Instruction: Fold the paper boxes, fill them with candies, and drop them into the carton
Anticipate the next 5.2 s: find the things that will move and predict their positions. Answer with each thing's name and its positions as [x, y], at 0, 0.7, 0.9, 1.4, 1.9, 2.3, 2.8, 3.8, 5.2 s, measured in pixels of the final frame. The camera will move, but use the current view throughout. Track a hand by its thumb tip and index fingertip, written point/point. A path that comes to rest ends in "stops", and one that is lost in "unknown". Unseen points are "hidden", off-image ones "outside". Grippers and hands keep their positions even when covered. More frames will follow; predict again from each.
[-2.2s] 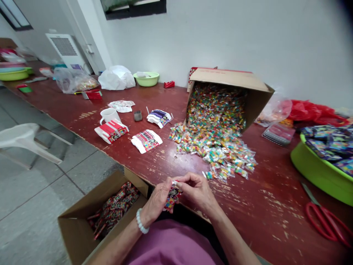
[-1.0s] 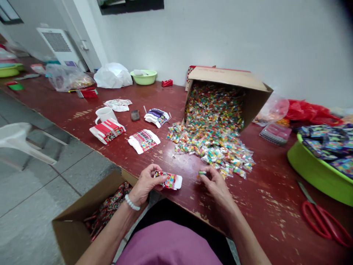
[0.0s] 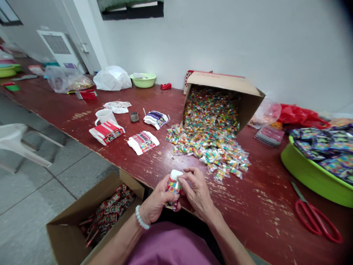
small colorful paper box: [174, 189] [170, 196] [170, 196] [170, 195] [168, 195] [159, 192] hidden hidden hidden
small colorful paper box: [143, 141] [143, 141] [143, 141] [143, 141] [143, 141] [143, 141] [143, 141] [168, 183] [175, 187]
left hand: [182, 196]/[182, 180] [173, 176]/[178, 180] [170, 174]/[181, 178] [169, 172]/[182, 175] [171, 175]/[178, 176] [160, 172]/[168, 175] [140, 154]/[137, 148] [170, 187]/[171, 185] [178, 189]/[171, 170]
right hand: [182, 179]/[179, 180] [176, 183]/[176, 188] [177, 182]/[176, 177] [174, 184]/[175, 185] [169, 198]/[170, 184] [159, 205]/[160, 176] [179, 183]/[178, 174] [179, 173]/[176, 171] [182, 177]/[183, 169]

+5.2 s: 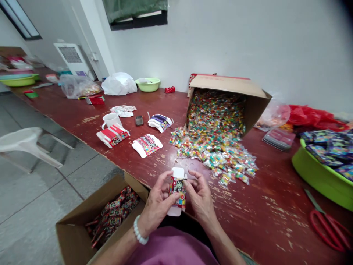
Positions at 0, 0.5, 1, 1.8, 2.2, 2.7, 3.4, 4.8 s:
small colorful paper box: [177, 192] [177, 203] [175, 204] [175, 203] [177, 193] [170, 188] [182, 201] [174, 201]
left hand: [181, 194]/[174, 173] [177, 187]/[179, 190] [175, 182]/[184, 185] [176, 182]/[187, 187] [180, 181]/[181, 176] [174, 181]/[170, 173] [183, 214]/[189, 197] [177, 181]/[184, 184]
right hand: [185, 181]/[186, 172] [183, 186]/[184, 180] [182, 189]/[182, 192] [180, 188]/[178, 191] [191, 181]/[187, 178] [215, 169]/[213, 169] [192, 181]/[192, 176] [182, 190]/[181, 192]

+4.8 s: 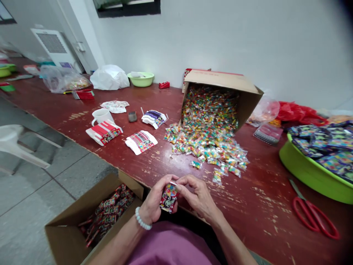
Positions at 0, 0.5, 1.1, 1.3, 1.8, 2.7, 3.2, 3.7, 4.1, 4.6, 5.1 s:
small colorful paper box: [169, 197] [171, 196] [167, 194] [159, 192] hidden hidden hidden hidden hidden hidden hidden
small colorful paper box: [141, 141] [141, 141] [141, 141] [141, 141] [140, 140] [166, 191] [169, 193] [173, 187] [175, 185] [177, 191] [173, 199]
left hand: [172, 177]/[179, 179] [171, 175]/[184, 178] [167, 173]/[174, 175] [159, 179]/[162, 175] [141, 151]/[137, 145] [172, 200]/[178, 198] [181, 204]/[177, 212] [186, 193]/[183, 193] [180, 188]/[176, 176] [178, 187]/[175, 174] [176, 184]/[176, 186]
right hand: [177, 186]/[176, 188] [176, 184]/[178, 188] [166, 203]/[166, 178] [155, 209]/[162, 175] [176, 186]/[174, 177] [177, 176]/[174, 174] [178, 182]/[174, 174] [182, 180]/[177, 184] [184, 179]/[179, 178] [182, 181]/[183, 171] [180, 183]/[183, 181]

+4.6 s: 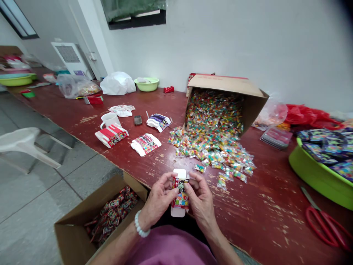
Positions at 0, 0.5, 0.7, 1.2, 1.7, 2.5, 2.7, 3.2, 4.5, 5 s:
small colorful paper box: [180, 194] [176, 202] [175, 204] [174, 202] [173, 201] [165, 192] [165, 190] [172, 200] [172, 195] [172, 199]
clear packet of candies: [200, 169] [200, 169] [200, 169] [200, 169] [200, 169] [196, 165] [197, 171] [182, 180] hidden hidden
left hand: [181, 190]/[179, 177] [179, 187]/[180, 189] [177, 186]/[176, 177] [176, 180]/[187, 193] [176, 181]/[186, 184] [168, 189]/[166, 179] [166, 187]/[163, 186] [178, 202]/[178, 190] [174, 177]/[181, 178] [174, 176]/[184, 181]
right hand: [185, 184]/[187, 175] [184, 186]/[186, 184] [183, 188]/[184, 188] [180, 186]/[179, 188] [180, 188]/[177, 191] [198, 169]/[194, 161] [197, 169]/[195, 162] [186, 179]/[186, 174] [185, 188]/[182, 184] [181, 187]/[179, 183]

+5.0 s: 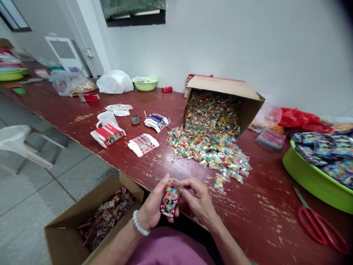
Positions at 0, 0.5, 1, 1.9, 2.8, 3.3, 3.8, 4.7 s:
small colorful paper box: [143, 144] [143, 144] [143, 144] [142, 142] [167, 186] [167, 192] [177, 188] [175, 205]
left hand: [172, 178]/[182, 183] [171, 176]/[187, 184] [172, 179]/[176, 182] [148, 150]/[143, 147] [167, 187]/[167, 187] [178, 208]/[182, 208] [181, 194]/[178, 183] [178, 188]/[175, 181]
right hand: [179, 188]/[177, 184] [178, 185]/[176, 188] [167, 215]/[171, 182] [175, 188]/[172, 180] [178, 175]/[177, 172] [175, 186]/[172, 175] [182, 183]/[181, 182] [183, 186]/[183, 187]

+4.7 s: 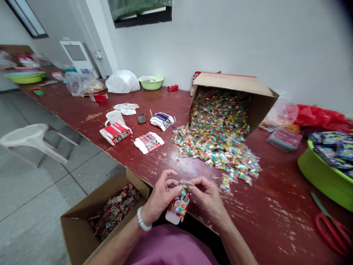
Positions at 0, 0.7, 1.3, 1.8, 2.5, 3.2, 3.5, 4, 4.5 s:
small colorful paper box: [179, 203] [179, 202] [176, 203] [180, 194] [170, 187] [176, 193] [174, 195] [175, 199] [177, 199]
clear packet of candies: [226, 183] [226, 183] [226, 183] [227, 178] [186, 187] hidden hidden hidden hidden
left hand: [183, 187]/[180, 179] [179, 181]/[193, 187] [181, 183]/[190, 184] [186, 194]/[183, 187] [170, 190]/[161, 185] [183, 193]/[184, 184] [174, 176]/[185, 183] [177, 177]/[186, 181] [177, 176]/[191, 185]
right hand: [187, 184]/[188, 186] [185, 187]/[184, 189] [184, 192]/[182, 196] [223, 177]/[223, 170] [193, 183]/[194, 181] [189, 185]/[184, 182] [186, 189]/[183, 187] [186, 187]/[184, 189] [181, 186]/[183, 190]

